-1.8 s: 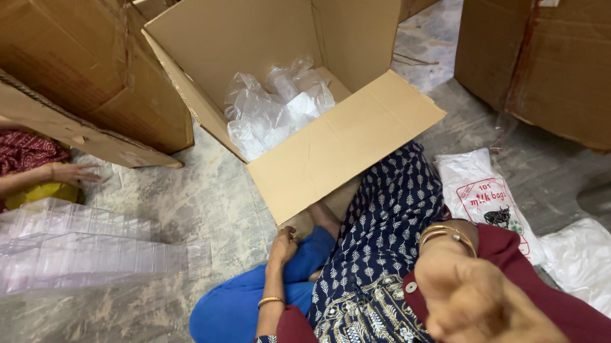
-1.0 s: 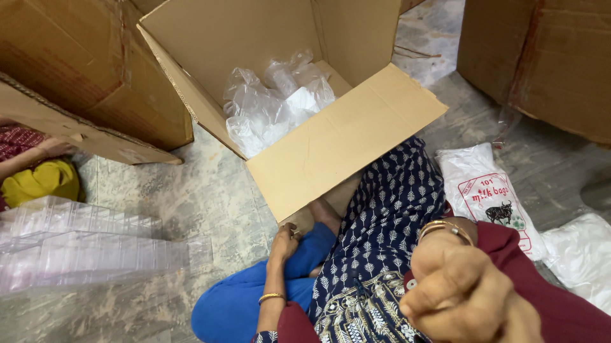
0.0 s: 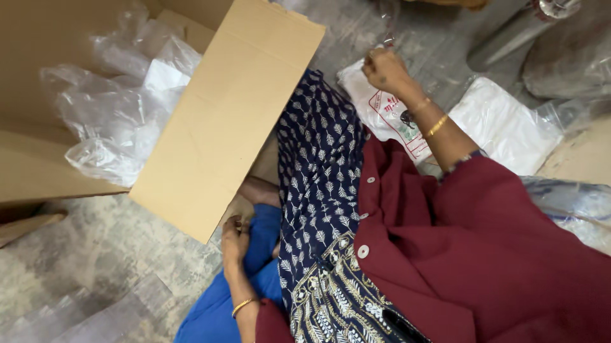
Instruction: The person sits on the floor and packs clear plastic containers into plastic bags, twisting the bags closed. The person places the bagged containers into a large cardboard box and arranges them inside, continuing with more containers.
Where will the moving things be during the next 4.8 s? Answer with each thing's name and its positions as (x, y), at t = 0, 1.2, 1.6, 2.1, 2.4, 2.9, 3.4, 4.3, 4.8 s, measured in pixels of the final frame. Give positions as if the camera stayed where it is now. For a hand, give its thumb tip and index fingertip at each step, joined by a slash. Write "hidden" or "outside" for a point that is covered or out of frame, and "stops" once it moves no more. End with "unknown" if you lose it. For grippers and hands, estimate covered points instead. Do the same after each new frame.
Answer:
bunch of thin plastic bags: (365, 81) (359, 53) (243, 184) (192, 250) (158, 271) (184, 259) (204, 270) (161, 268) (167, 252)
clear plastic container: (151, 295) (151, 295) (151, 295) (151, 295) (151, 295) (151, 295) (151, 295) (131, 291) (142, 251)
left hand: (246, 219)/(238, 214) (265, 212)/(253, 201) (248, 204)/(227, 191) (218, 263)/(205, 251) (160, 272)/(163, 267) (186, 261)/(189, 260) outside (118, 266)/(102, 282) (143, 233)/(129, 235)
right hand: (362, 65)/(365, 63) (380, 21)/(383, 15) (234, 179)/(218, 145) (168, 209)/(164, 208) (157, 239)/(178, 239) (173, 234)/(171, 244) (172, 244)/(190, 250) (149, 248)/(152, 238) (143, 234)/(143, 226)

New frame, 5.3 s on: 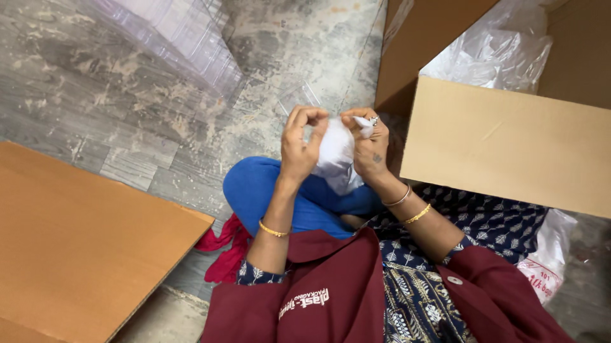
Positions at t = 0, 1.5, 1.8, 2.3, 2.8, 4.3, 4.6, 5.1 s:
bunch of thin plastic bags: (337, 152) (338, 153) (340, 155) (343, 156) (339, 163) (325, 206) (320, 189) (312, 198)
clear plastic container: (300, 101) (300, 101) (300, 101) (300, 101) (300, 101) (280, 194) (276, 168) (262, 190)
translucent plastic bag: hidden hidden hidden hidden hidden (283, 190) (275, 168) (262, 188)
left hand: (332, 127)/(327, 113) (327, 125)/(325, 119) (334, 124)/(330, 124) (351, 141)/(344, 131) (326, 141)/(321, 138) (248, 173)/(253, 180) (242, 155)/(247, 166) (236, 200)/(235, 195)
right hand: (344, 119)/(347, 118) (348, 126)/(352, 124) (344, 130)/(359, 128) (352, 125)/(352, 130) (358, 119)/(352, 129) (308, 159)/(310, 168) (288, 139)/(286, 144) (283, 170)/(280, 171)

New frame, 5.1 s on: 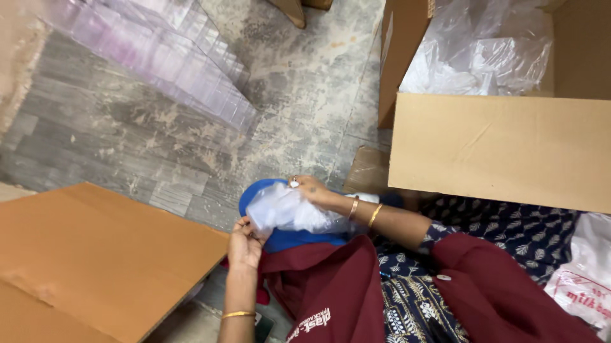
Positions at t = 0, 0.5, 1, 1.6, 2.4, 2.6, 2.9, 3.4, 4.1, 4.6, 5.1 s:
large open cardboard box: (501, 91) (501, 91) (529, 97) (497, 72) (566, 3) stops
bunch of thin plastic bags: (320, 214) (330, 206) (404, 226) (390, 178) (404, 184) (395, 181) (435, 177) (427, 171) (428, 175) (441, 185) (443, 198)
clear plastic container: (272, 210) (322, 254) (527, 85) hidden hidden hidden hidden hidden hidden hidden hidden
stack of clear plastic containers: (220, 100) (220, 100) (220, 100) (220, 100) (220, 100) (220, 100) (220, 100) (205, 78) (218, 82) (277, 81) (326, 75)
translucent plastic bag: (275, 208) (319, 244) (502, 82) (462, 34) hidden hidden hidden hidden hidden hidden hidden
left hand: (252, 220)/(251, 215) (300, 210)/(310, 224) (488, 56)/(500, 62) (443, 115)/(462, 63) (328, 104)/(300, 96) (274, 121)/(239, 135) (268, 108)/(228, 134) (258, 91)/(234, 132) (268, 108)/(238, 135) (309, 114)/(269, 130) (344, 124)/(297, 117)
right hand: (291, 190)/(289, 191) (312, 185)/(313, 179) (424, 185)/(406, 178) (392, 123)/(386, 124) (420, 142)/(407, 136) (400, 140)/(393, 137) (426, 140)/(421, 136) (417, 142)/(413, 140) (421, 148)/(420, 146) (426, 154)/(425, 153) (442, 163)/(443, 162)

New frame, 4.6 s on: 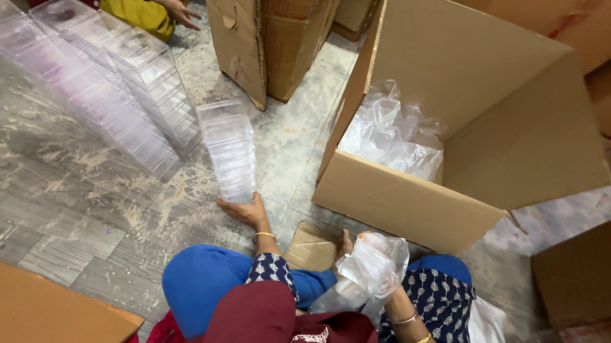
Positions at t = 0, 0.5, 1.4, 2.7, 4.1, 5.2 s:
bunch of thin plastic bags: (368, 272) (369, 284) (360, 244) (369, 277) (365, 293) (305, 222)
stack of clear plastic containers: (229, 152) (278, 156) (291, 176) stops
left hand: (253, 187)/(208, 196) (285, 202)/(241, 189) (288, 202)/(282, 188) (324, 238)/(323, 229) (335, 252)/(330, 244) (263, 149)/(265, 139)
right hand: (356, 241)/(355, 240) (369, 251)/(369, 250) (364, 212)/(367, 210) (349, 236)/(358, 232) (347, 227)/(347, 225) (316, 155)/(319, 155)

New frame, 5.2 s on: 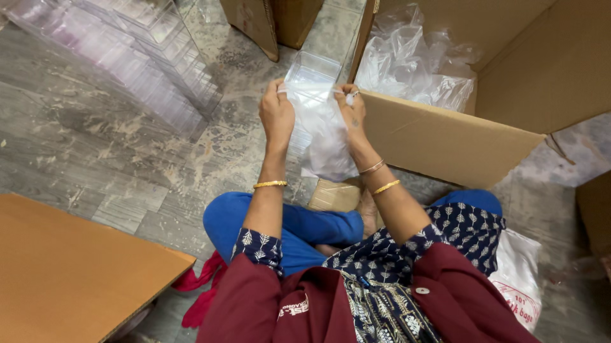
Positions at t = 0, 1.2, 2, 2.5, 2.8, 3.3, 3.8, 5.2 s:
bunch of thin plastic bags: (329, 157) (315, 227) (361, 189) (360, 180) (357, 182) (348, 184) (347, 190) (347, 195)
plastic bag with clear container: (311, 103) (288, 234) (398, 89) (388, 81) stops
left hand: (282, 87)/(283, 78) (278, 213)/(290, 211) (386, 84)/(390, 81) (356, 162)/(356, 159) (353, 174)/(351, 158) (333, 172)/(335, 167) (335, 180)/(328, 162) (346, 168)/(338, 160)
right hand: (335, 89)/(338, 90) (296, 191)/(296, 193) (376, 179)/(378, 171) (367, 166)/(370, 167) (364, 161)/(363, 153) (519, 331)/(513, 222) (359, 162)/(358, 148) (347, 151)/(348, 158)

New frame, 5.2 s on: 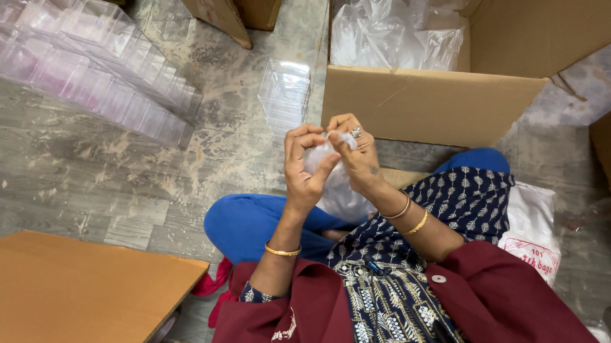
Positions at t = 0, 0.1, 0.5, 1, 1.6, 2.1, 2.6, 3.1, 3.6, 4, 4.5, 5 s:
bunch of thin plastic bags: (339, 181) (339, 181) (336, 198) (321, 151) (321, 225) (343, 218) (422, 182) (550, 227) (564, 237) (568, 248) (563, 241) (561, 245)
plastic bag with clear container: hidden hidden (298, 158) (297, 102) (287, 196) (321, 219) (414, 211) (583, 5) (517, 31) (483, 98) (493, 85) (493, 85)
left hand: (332, 154)/(323, 147) (335, 159)/(327, 153) (256, 156)/(260, 158) (253, 88)/(251, 86) (255, 207)/(258, 208) (288, 205)/(295, 191) (350, 208)/(354, 175) (470, 26)/outside (474, 55)/(478, 27) (448, 128)/(455, 112) (403, 95)/(429, 68) (466, 73)/(473, 46)
right hand: (332, 135)/(335, 142) (331, 132)/(332, 142) (329, 130)/(336, 149) (303, 95)/(309, 86) (305, 182)/(294, 192) (314, 181)/(315, 183) (426, 167)/(431, 162) (555, 226)/(564, 228) (562, 241)/(571, 239) (573, 246)/(578, 249) (570, 240)/(574, 242) (568, 243)/(573, 245)

